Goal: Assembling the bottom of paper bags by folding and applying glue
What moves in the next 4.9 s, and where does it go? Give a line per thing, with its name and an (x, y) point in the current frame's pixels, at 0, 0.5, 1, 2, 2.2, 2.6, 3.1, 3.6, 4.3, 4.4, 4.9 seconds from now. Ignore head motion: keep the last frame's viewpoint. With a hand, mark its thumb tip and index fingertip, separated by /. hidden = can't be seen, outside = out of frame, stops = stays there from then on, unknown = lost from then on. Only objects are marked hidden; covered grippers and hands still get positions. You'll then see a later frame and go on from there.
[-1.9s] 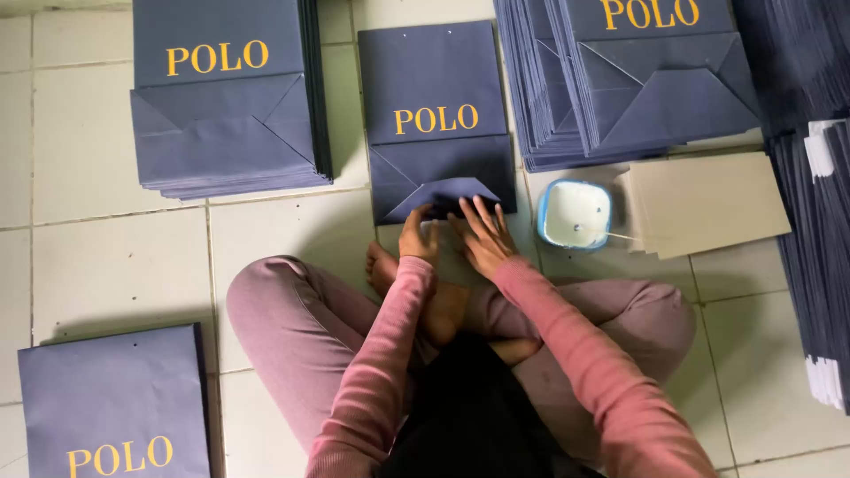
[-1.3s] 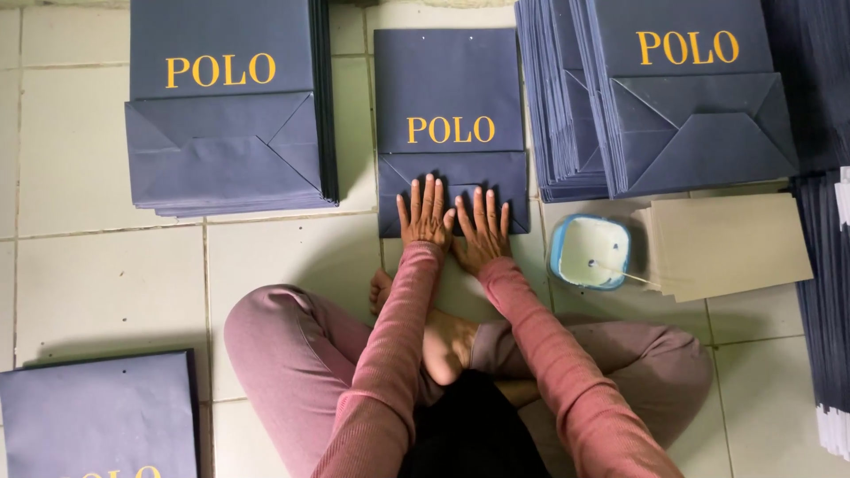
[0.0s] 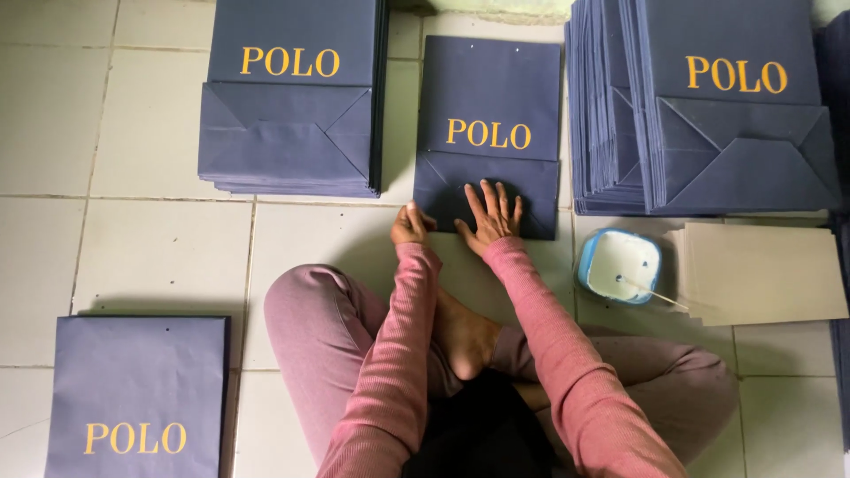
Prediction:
navy POLO paper bag: (487, 137) (487, 137) (487, 137) (487, 137) (487, 137) (487, 137) (487, 137) (487, 137) (487, 137) (487, 137) (465, 147)
left hand: (410, 204)/(424, 218) (456, 212)/(444, 191) (459, 208)/(444, 181) (415, 200)/(415, 198) (406, 196)/(420, 209) (443, 212)/(438, 190) (443, 218)/(441, 194) (440, 221)/(434, 195) (444, 244)/(430, 203) (443, 245)/(430, 204) (480, 219)/(478, 187)
right hand: (457, 223)/(467, 187) (460, 220)/(465, 182) (511, 176)/(514, 174) (491, 185)/(503, 158) (505, 174)/(495, 183) (468, 195)/(469, 164) (449, 201)/(428, 180) (458, 197)/(466, 156) (493, 203)/(509, 169) (503, 200)/(528, 167) (486, 234)/(486, 202)

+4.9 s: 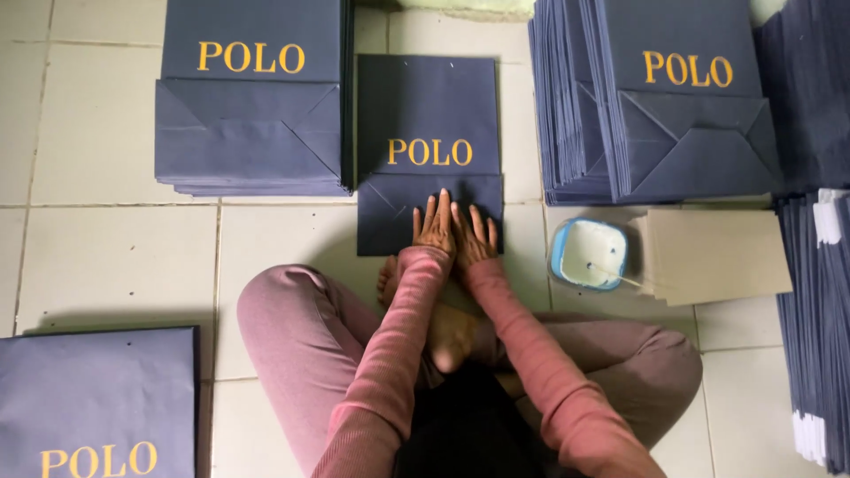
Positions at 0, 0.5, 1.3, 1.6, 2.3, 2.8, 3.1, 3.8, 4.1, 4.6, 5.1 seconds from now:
navy POLO paper bag: (429, 155) (427, 149) (429, 151) (428, 151) (440, 141) (429, 138) stops
left hand: (446, 226)/(444, 194) (465, 240)/(452, 202) (462, 240)/(458, 204) (460, 242)/(456, 205) (453, 256)/(441, 232) (438, 255)/(436, 232) (439, 258)/(436, 233) (441, 261)/(436, 233) (447, 265)/(441, 240) (444, 259)/(436, 231) (445, 263)/(437, 230)
right hand: (453, 240)/(451, 209) (476, 253)/(474, 219) (473, 246)/(474, 210) (473, 239)/(470, 207) (469, 234)/(479, 197) (436, 201)/(428, 195) (434, 196)/(429, 196) (424, 208)/(414, 216) (405, 229)/(395, 233) (430, 162)/(441, 187) (439, 187)/(432, 191)

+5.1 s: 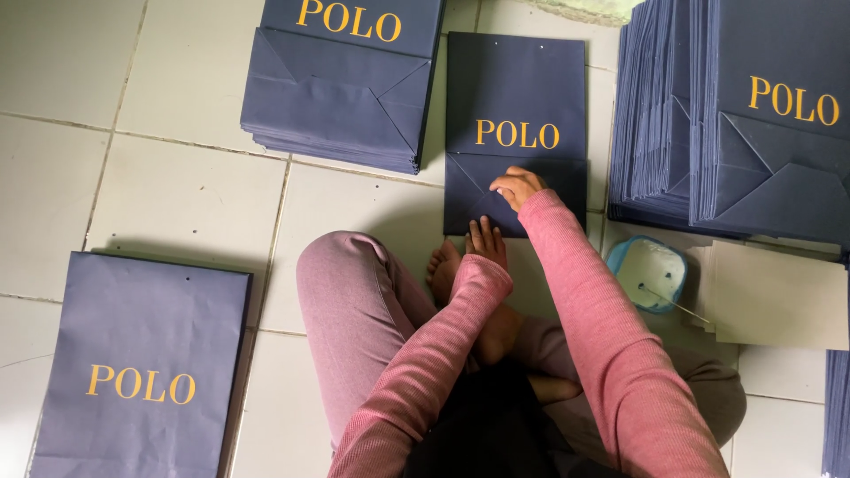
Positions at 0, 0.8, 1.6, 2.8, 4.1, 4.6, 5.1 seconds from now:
left hand: (497, 265)/(495, 230) (499, 261)/(498, 234) (499, 264)/(498, 232) (499, 261)/(499, 231) (498, 255)/(498, 228) (495, 253)/(487, 227) (475, 252)/(465, 231)
right hand: (501, 188)/(493, 190) (482, 191)/(469, 193) (506, 189)/(498, 192) (503, 185)/(501, 184) (487, 183)/(492, 177) (493, 212)/(489, 184) (485, 221)/(484, 186)

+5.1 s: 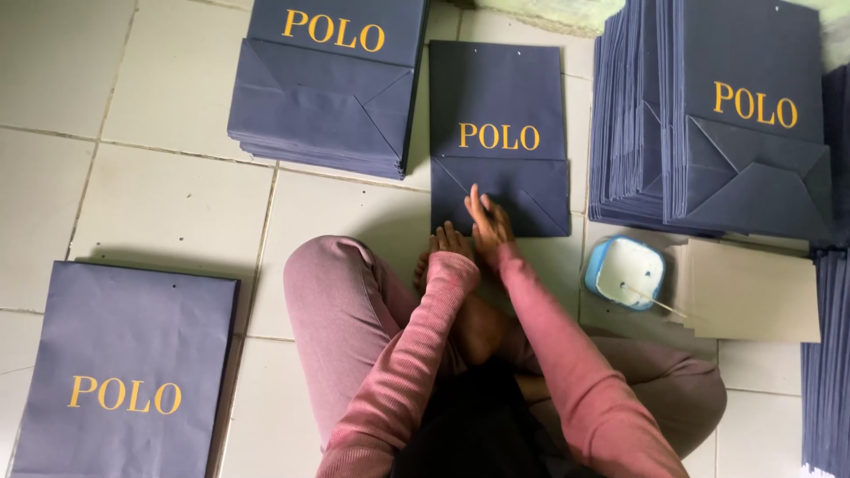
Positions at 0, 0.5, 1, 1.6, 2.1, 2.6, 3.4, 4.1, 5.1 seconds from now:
navy POLO paper bag: (498, 139) (498, 139) (498, 139) (498, 139) (498, 139) (498, 139) (498, 139) (498, 139) (523, 143)
left hand: (465, 254)/(456, 233) (463, 251)/(458, 232) (463, 253)/(456, 233) (462, 255)/(456, 234) (461, 255)/(454, 234) (461, 257)/(454, 235) (458, 255)/(452, 234) (456, 247)/(452, 229) (417, 195)/(414, 191)
right hand: (475, 223)/(473, 188) (487, 198)/(496, 163) (492, 194)/(507, 153) (486, 191)/(489, 141) (490, 186)/(489, 148) (485, 184)/(451, 159) (483, 179)/(493, 141) (450, 224)/(440, 202) (519, 228)/(563, 212)

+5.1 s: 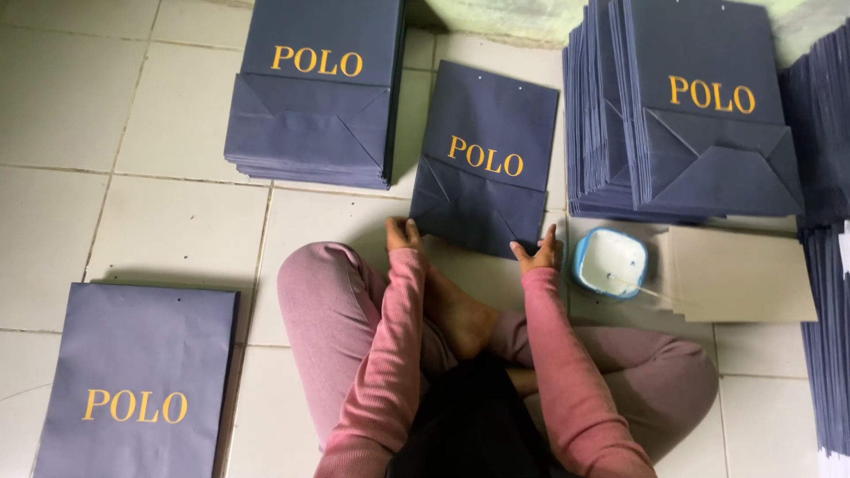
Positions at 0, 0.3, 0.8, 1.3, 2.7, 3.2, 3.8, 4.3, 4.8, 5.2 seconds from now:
navy POLO paper bag: (485, 159) (489, 167) (455, 127) (320, 89) (303, 99) stops
navy POLO paper bag: (712, 102) (712, 102) (712, 102) (712, 102) (712, 102) (692, 144) (527, 156) (465, 187) (471, 194) (477, 195)
left hand: (407, 222)/(405, 219) (412, 220)/(413, 210) (365, 206)/(368, 191) (270, 166)/(252, 159) (553, 266)/(561, 257) (661, 249)/(630, 202) (438, 254)/(427, 221) (422, 250)/(404, 237) (440, 278)/(404, 247) (443, 293)/(412, 247)
right hand: (512, 244)/(552, 223) (516, 239)/(535, 236) (491, 226)/(508, 215) (391, 170)/(408, 146) (611, 287)/(615, 265) (768, 261)/(807, 251) (590, 279)/(600, 269) (498, 289)/(511, 252) (486, 308)/(477, 291) (495, 252)/(508, 212)

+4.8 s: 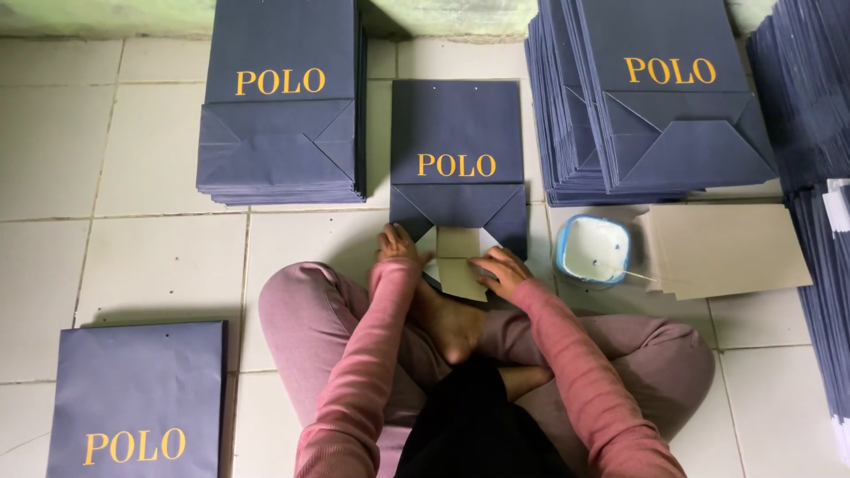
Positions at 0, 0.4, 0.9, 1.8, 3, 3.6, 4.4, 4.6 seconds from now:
navy POLO paper bag: (457, 170) (464, 172) (465, 175) (465, 178) (474, 180) stops
left hand: (432, 253)/(394, 226) (437, 268)/(403, 226) (438, 250)/(413, 218) (389, 222)/(378, 191) (471, 251)/(478, 222) stops
right hand: (479, 278)/(469, 262) (483, 222)/(493, 182) (475, 216)/(486, 162) (543, 200)/(536, 178) (541, 229)/(535, 202) (546, 230)/(544, 198) stops

